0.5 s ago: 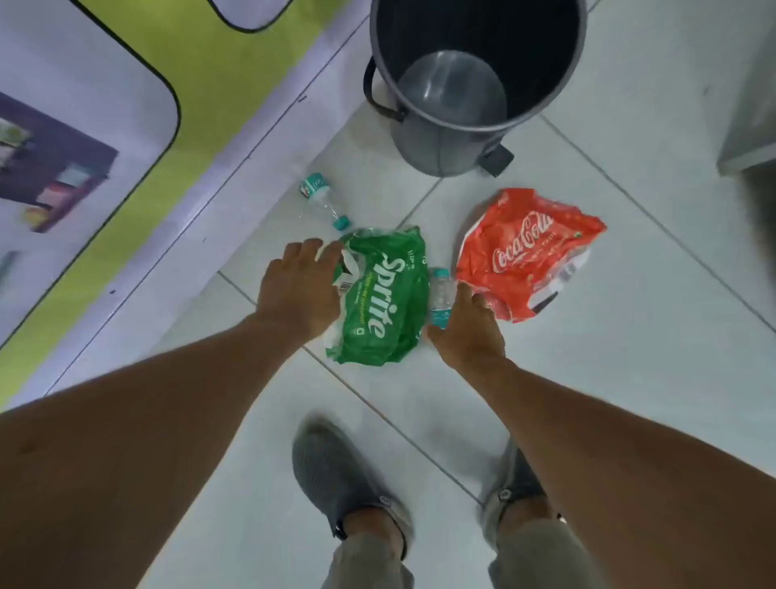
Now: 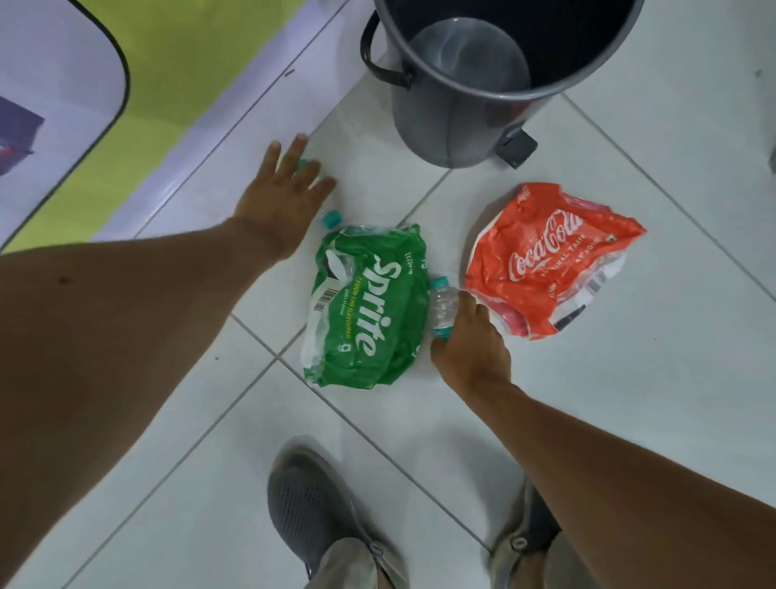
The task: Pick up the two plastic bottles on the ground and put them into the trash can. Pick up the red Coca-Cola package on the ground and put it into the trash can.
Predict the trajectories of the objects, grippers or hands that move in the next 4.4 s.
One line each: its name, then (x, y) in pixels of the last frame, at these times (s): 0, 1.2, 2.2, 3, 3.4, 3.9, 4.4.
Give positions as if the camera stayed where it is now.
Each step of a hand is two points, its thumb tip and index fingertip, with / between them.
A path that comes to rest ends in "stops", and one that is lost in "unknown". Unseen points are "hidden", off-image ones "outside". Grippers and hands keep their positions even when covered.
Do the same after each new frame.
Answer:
small clear plastic bottle with teal cap and label: (319, 196) (307, 167) (467, 78) (463, 78) (463, 78) (463, 78) hidden
small clear plastic bottle with teal cap and label: (443, 311) (488, 44) (510, 26) (510, 26) (510, 26) (510, 26) hidden
red Coca-Cola package: (549, 257) (549, 257) (549, 257) (549, 257) (549, 256) (549, 264) outside
left hand: (290, 209)/(329, 168) (301, 178)/(281, 102) (519, 79)/outside (477, 324)/(485, 254) (509, 316)/(534, 224) (502, 315)/(519, 252) (515, 7)/outside
right hand: (438, 343)/(462, 296) (562, 62)/outside (645, 308)/(640, 211) (522, 322)/(555, 248) (542, 333)/(565, 241) (571, 322)/(568, 276) (682, 23)/outside

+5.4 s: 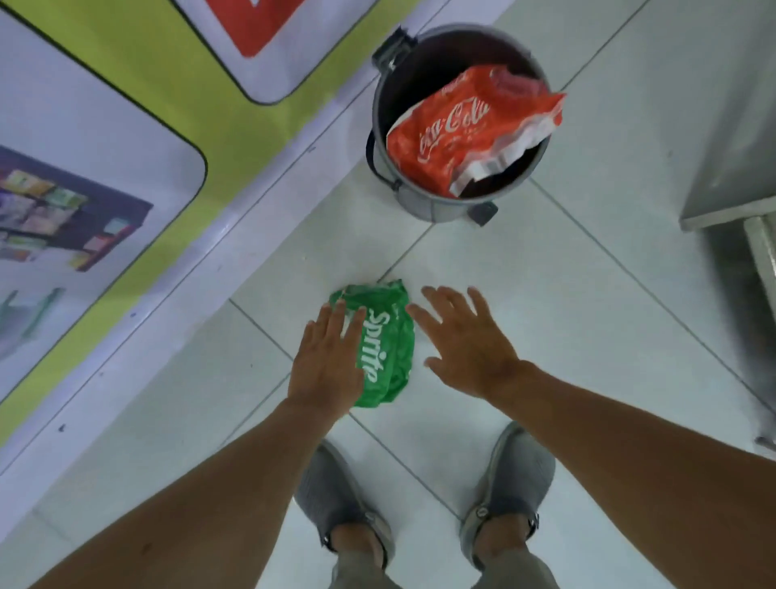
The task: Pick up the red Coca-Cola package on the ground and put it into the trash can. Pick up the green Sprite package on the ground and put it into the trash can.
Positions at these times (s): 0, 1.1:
green Sprite package: (371, 344) (374, 294)
left hand: (357, 367)/(356, 305) (321, 333)/(322, 273)
right hand: (431, 363)/(415, 306) (433, 289)/(394, 247)

